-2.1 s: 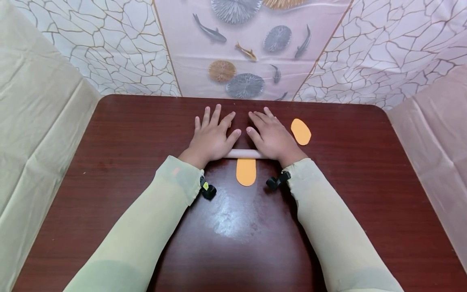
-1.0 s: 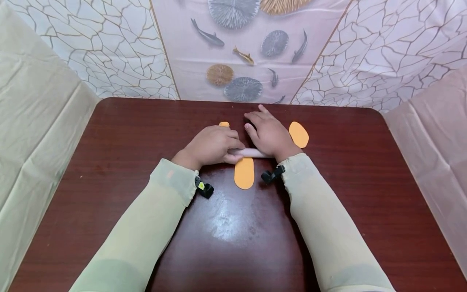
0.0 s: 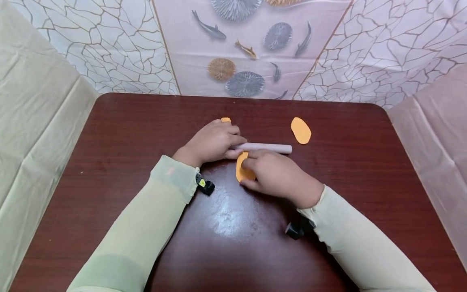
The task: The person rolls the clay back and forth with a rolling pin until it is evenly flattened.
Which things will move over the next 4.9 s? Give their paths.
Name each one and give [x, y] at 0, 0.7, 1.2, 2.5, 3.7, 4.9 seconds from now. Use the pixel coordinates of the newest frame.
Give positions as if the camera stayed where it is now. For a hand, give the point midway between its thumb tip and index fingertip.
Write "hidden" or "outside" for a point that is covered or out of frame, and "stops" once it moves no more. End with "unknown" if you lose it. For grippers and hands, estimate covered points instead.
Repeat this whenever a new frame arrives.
flat orange clay oval: [243, 168] [245, 165] [246, 163] [319, 123] [320, 129] [320, 129]
orange clay piece: [225, 121] [225, 121] [225, 121] [225, 121] [225, 122] [244, 165]
right hand: [252, 176] [258, 180] [262, 172] [336, 128] [229, 121] [247, 167]

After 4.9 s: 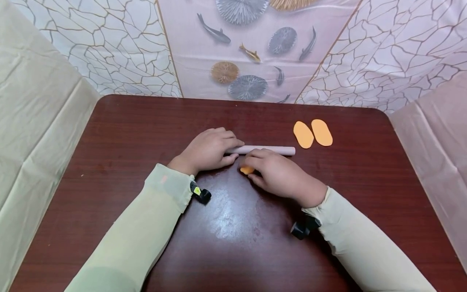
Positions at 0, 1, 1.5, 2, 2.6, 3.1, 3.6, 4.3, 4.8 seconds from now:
pale pink rolling pin: [252, 149] [250, 150] [249, 149] [248, 165] [247, 168] [247, 169] [245, 172] [245, 174] hidden
left hand: [247, 150] [247, 150] [243, 151] [238, 166] [238, 169] [249, 160] [247, 146] unknown
right hand: [250, 170] [268, 146] [267, 152] [268, 168] [267, 172] [259, 167] [255, 147] [254, 152] unknown

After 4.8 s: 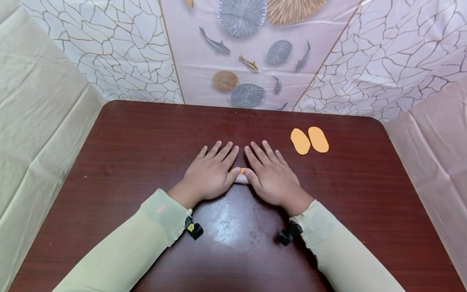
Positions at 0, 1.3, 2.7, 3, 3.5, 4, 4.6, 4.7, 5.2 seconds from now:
pale pink rolling pin: hidden [243, 173] [243, 168] [243, 167] [243, 165] stops

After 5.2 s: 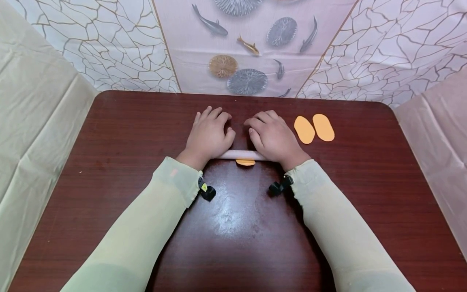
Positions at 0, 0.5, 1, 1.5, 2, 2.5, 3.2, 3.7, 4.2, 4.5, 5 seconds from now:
pale pink rolling pin: [244, 155] [244, 155] [244, 157] [244, 159] [244, 163] [243, 166] [242, 171] [241, 174] [241, 177] stops
left hand: [237, 123] [237, 124] [239, 126] [241, 128] [242, 131] [241, 139] [242, 148] [242, 151] [243, 157] [243, 159] [244, 162]
right hand: [256, 126] [256, 127] [256, 128] [256, 132] [254, 134] [252, 139] [251, 149] unknown

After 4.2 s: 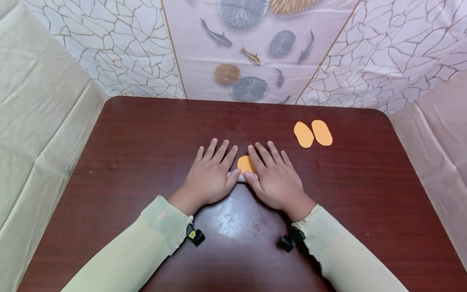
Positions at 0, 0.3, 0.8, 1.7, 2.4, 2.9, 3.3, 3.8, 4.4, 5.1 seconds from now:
pale pink rolling pin: [243, 178] [243, 179] [242, 180] [243, 180] [244, 175] [244, 173] [245, 171] [245, 168] [245, 165] [245, 160]
left hand: [245, 158] [245, 161] [246, 164] [246, 162] [246, 152] [246, 148] unknown

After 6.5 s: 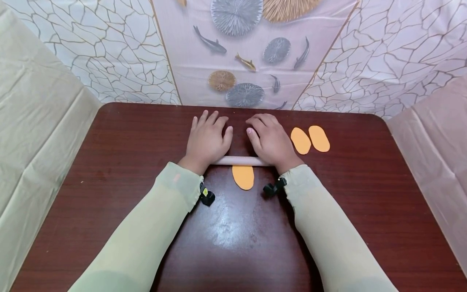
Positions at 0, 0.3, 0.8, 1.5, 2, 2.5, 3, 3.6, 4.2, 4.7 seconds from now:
pale pink rolling pin: [242, 161] [242, 159] [241, 158] [242, 161] [242, 165] [243, 169] [243, 173] [243, 179] stops
left hand: [236, 123] [235, 120] [233, 122] [236, 141] [236, 151] [238, 161] [240, 168] [244, 178] [241, 180] [243, 183]
right hand: [255, 125] [256, 123] [256, 122] [258, 132] [261, 145] [263, 155] [260, 165] [257, 172] [260, 180] [258, 186]

